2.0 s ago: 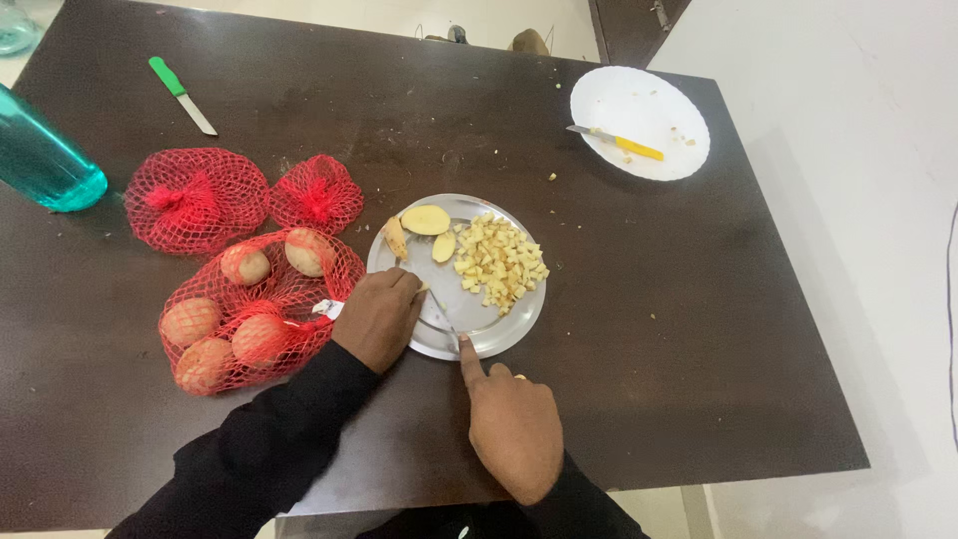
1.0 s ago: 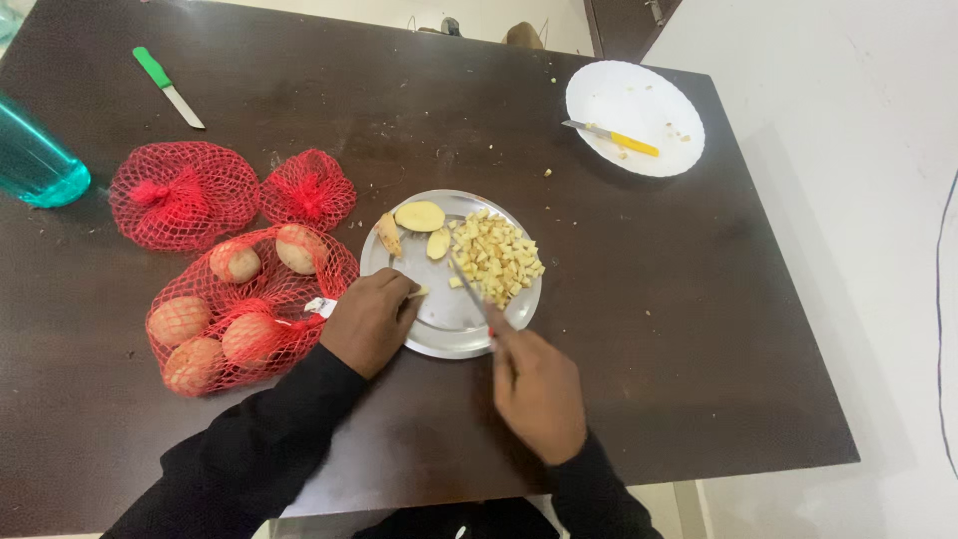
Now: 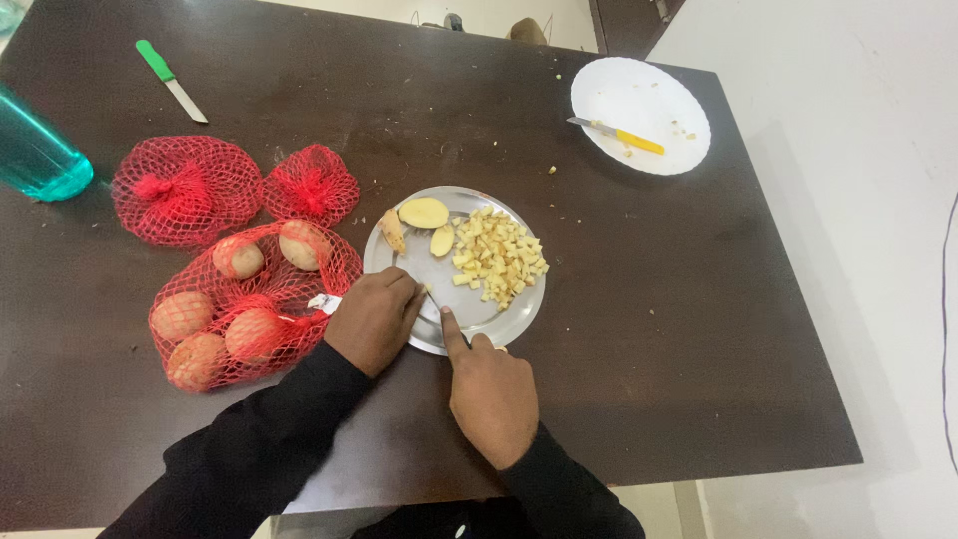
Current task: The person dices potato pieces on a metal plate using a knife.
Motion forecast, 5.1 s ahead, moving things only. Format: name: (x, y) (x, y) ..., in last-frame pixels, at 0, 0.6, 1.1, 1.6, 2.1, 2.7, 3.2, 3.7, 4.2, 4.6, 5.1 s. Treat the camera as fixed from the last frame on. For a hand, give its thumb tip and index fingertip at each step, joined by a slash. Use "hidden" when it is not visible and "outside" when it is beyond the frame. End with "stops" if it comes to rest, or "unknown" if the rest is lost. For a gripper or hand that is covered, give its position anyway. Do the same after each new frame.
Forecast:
red-handled knife: (440, 311) (443, 318) (470, 320) (495, 286) (446, 321) (438, 313) (439, 318) (478, 317) (505, 287) (450, 318) (441, 319)
right hand: (465, 366)/(450, 311) (474, 386)/(458, 324) (495, 354)/(477, 307) (517, 334)/(512, 293) (469, 375)/(461, 323) (464, 376)/(454, 318) (467, 382)/(455, 323) (499, 349)/(489, 307) (524, 327)/(519, 288) (469, 368)/(463, 320) (463, 379)/(455, 325)

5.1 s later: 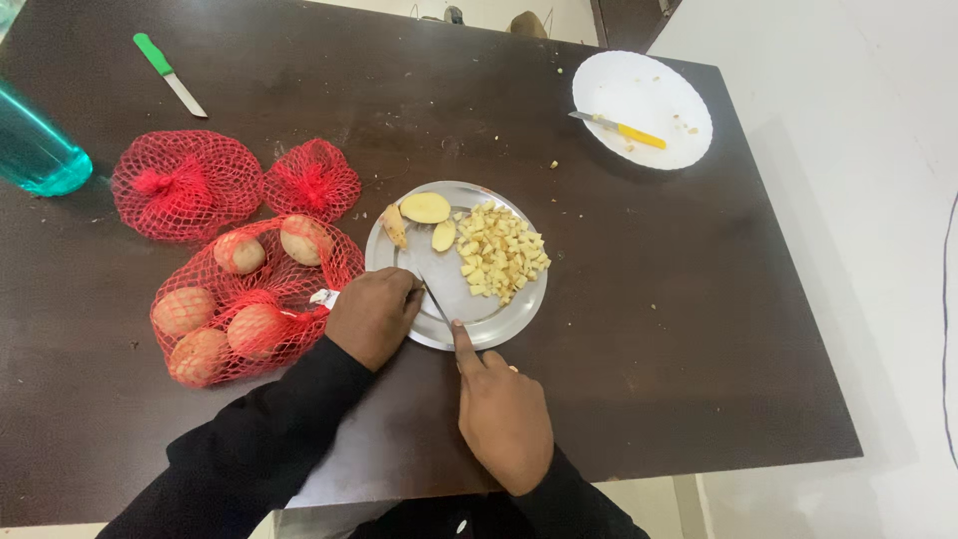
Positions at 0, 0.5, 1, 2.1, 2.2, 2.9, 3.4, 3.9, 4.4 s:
red-handled knife: (445, 316) (436, 307) (437, 313) (506, 293) (504, 293) (451, 322) (447, 321) (444, 317) (441, 312)
right hand: (466, 376)/(458, 322) (462, 363)/(451, 307) (464, 378)/(455, 317) (526, 335)/(523, 301) (523, 335)/(518, 298) (469, 370)/(464, 321) (467, 372)/(462, 322) (464, 365)/(462, 322) (459, 359)/(455, 311)

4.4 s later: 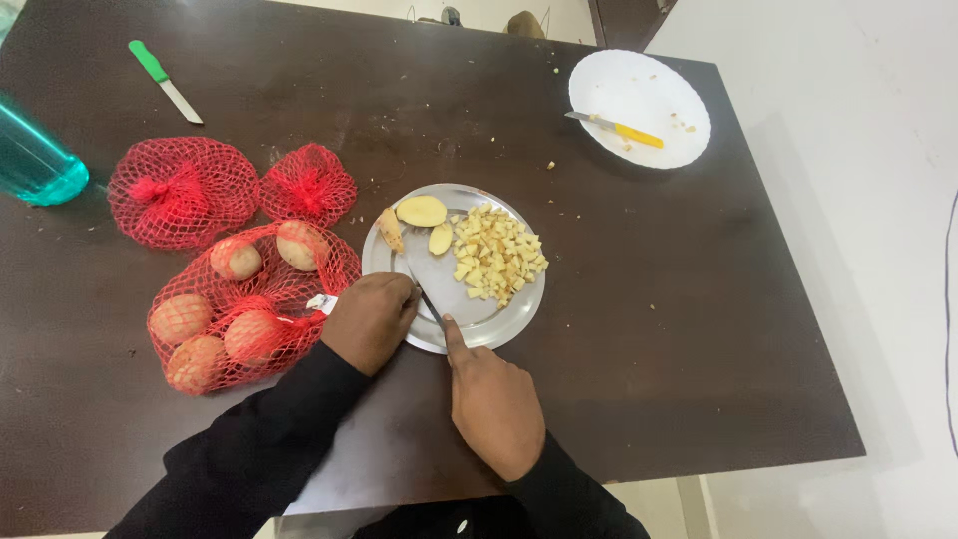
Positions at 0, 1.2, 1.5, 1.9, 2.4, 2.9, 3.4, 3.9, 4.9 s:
red-handled knife: (437, 316) (437, 331) (441, 328) (498, 293) (530, 265) (512, 274) (503, 276) (492, 276) (478, 301)
potato wedge with skin: (389, 229) (389, 229) (389, 229) (389, 229) (389, 229) (395, 243) (401, 266) (410, 270) (416, 280)
left hand: (414, 302)/(407, 301) (411, 298)/(403, 293) (410, 296)/(416, 274) (416, 295)/(417, 283) (460, 274)/(490, 252) (393, 249)/(395, 232) (392, 285)/(389, 271) (405, 297)/(407, 284) (415, 294)/(413, 272)
right hand: (455, 362)/(450, 314) (469, 392)/(459, 339) (466, 370)/(461, 332) (519, 333)/(510, 291) (544, 308)/(545, 264) (527, 318)/(526, 275) (518, 319)/(516, 273) (510, 320)/(506, 277) (495, 339)/(485, 290)

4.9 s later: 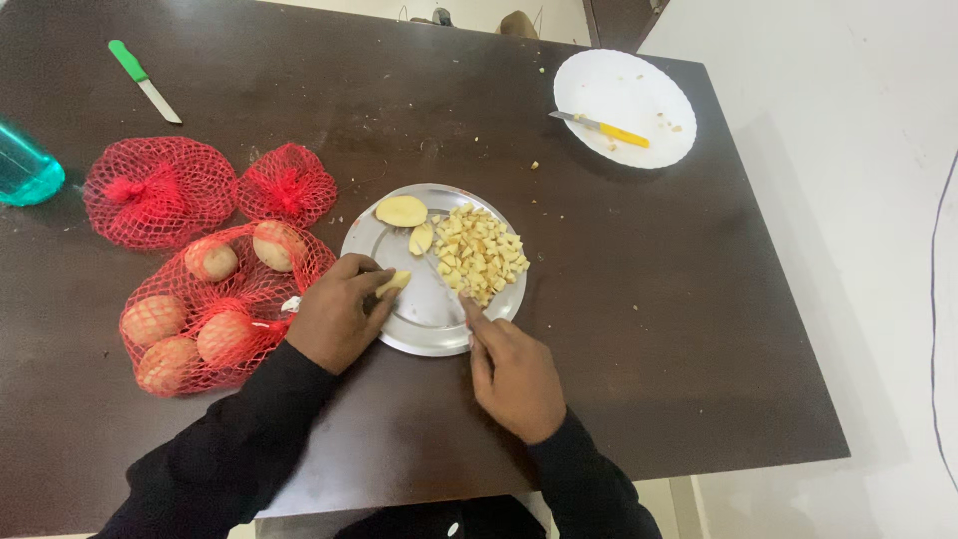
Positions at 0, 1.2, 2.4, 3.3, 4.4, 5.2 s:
red-handled knife: (457, 304) (447, 308) (427, 299) (445, 294) (414, 276) (406, 271)
left hand: (394, 297)/(392, 275) (407, 319)/(400, 260) (409, 311)/(398, 265) (403, 303)/(406, 261) (401, 284)/(392, 267) (400, 285)/(388, 269)
right hand: (474, 343)/(463, 293) (460, 352)/(462, 301) (441, 333)/(440, 294) (471, 324)/(452, 296) (435, 334)/(433, 287) (427, 343)/(424, 279)

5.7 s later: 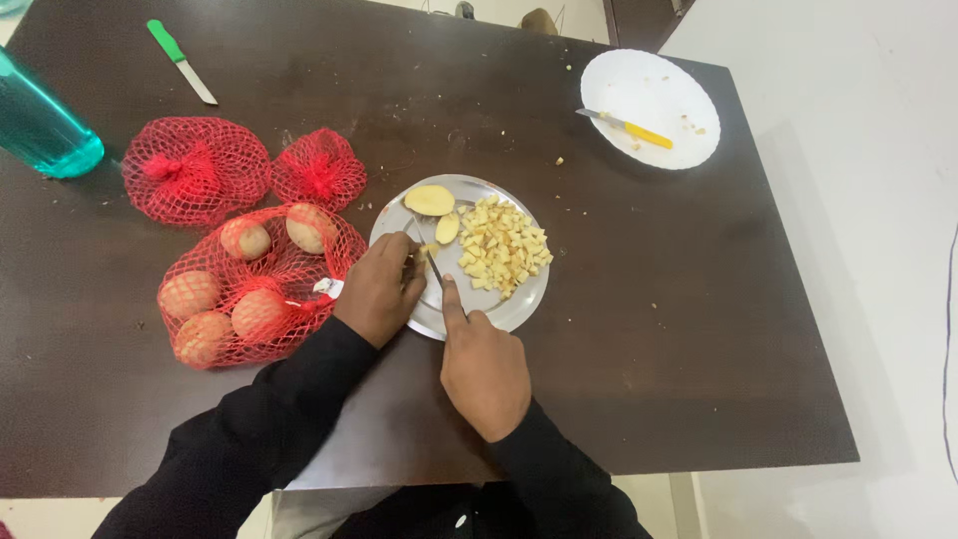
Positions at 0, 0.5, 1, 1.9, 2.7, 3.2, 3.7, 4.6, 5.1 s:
red-handled knife: (434, 266) (433, 260) (430, 262) (434, 274) (437, 288) (444, 302) (535, 237) (487, 276) (462, 306)
potato wedge with skin: (425, 252) (430, 258) (430, 259) (431, 253) (440, 256) (440, 256) (437, 264) (434, 283) (437, 286)
left hand: (420, 272)/(410, 254) (423, 275)/(412, 263) (424, 274)/(412, 263) (424, 272)/(418, 250) (420, 264)/(416, 244) (410, 263)/(413, 231) (434, 279)/(436, 245) (422, 295)/(433, 280) (434, 300)/(434, 284)
right hand: (454, 335)/(451, 277) (453, 324)/(448, 266) (451, 319)/(442, 266) (451, 323)/(451, 279) (463, 352)/(455, 297) (468, 353)/(462, 309) (543, 292)/(553, 244) (508, 331)/(505, 283) (481, 360)/(475, 309)

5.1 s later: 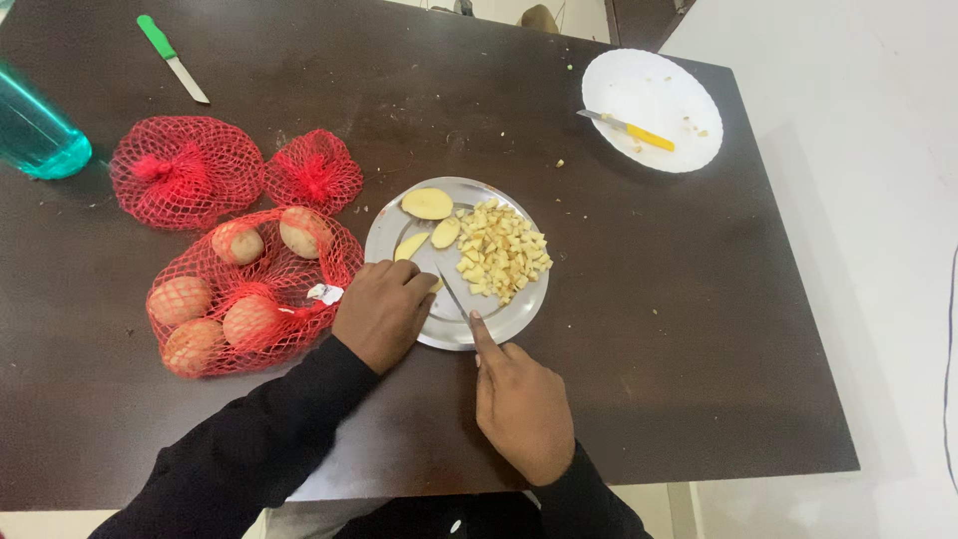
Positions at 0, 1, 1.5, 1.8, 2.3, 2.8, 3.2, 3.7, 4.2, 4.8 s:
red-handled knife: (460, 307) (468, 317) (464, 303) (454, 305) (451, 301) (446, 297) (452, 310) (478, 297) (452, 307) (447, 302)
right hand: (479, 362)/(473, 310) (494, 371)/(482, 321) (491, 359)/(477, 307) (481, 364)/(469, 311) (475, 358)/(464, 308) (472, 360)/(460, 301) (483, 371)/(470, 320) (504, 354)/(493, 300) (476, 362)/(468, 316) (469, 362)/(460, 307)

